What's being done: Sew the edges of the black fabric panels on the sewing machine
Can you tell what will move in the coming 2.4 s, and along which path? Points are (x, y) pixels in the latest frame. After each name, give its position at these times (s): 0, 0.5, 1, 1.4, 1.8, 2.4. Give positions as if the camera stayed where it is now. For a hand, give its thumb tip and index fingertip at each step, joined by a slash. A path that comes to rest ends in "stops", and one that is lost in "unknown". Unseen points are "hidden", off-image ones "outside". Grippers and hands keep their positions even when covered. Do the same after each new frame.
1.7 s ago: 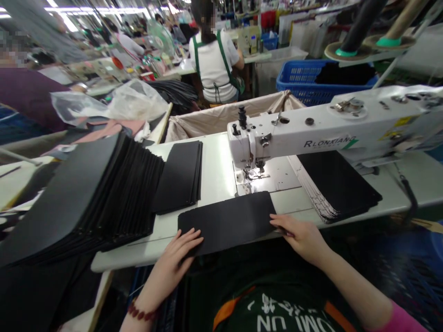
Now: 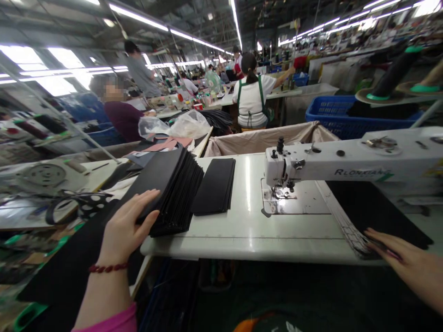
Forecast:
black fabric panel with pale backing: (377, 211) (311, 232) (260, 260) (265, 252) (265, 248) (266, 244)
small thread snips: (330, 259) (288, 275) (285, 231) (283, 210) stops
left hand: (158, 212)/(159, 196) (279, 235)/(291, 224) (262, 238)/(268, 220) (272, 221)/(274, 203) unknown

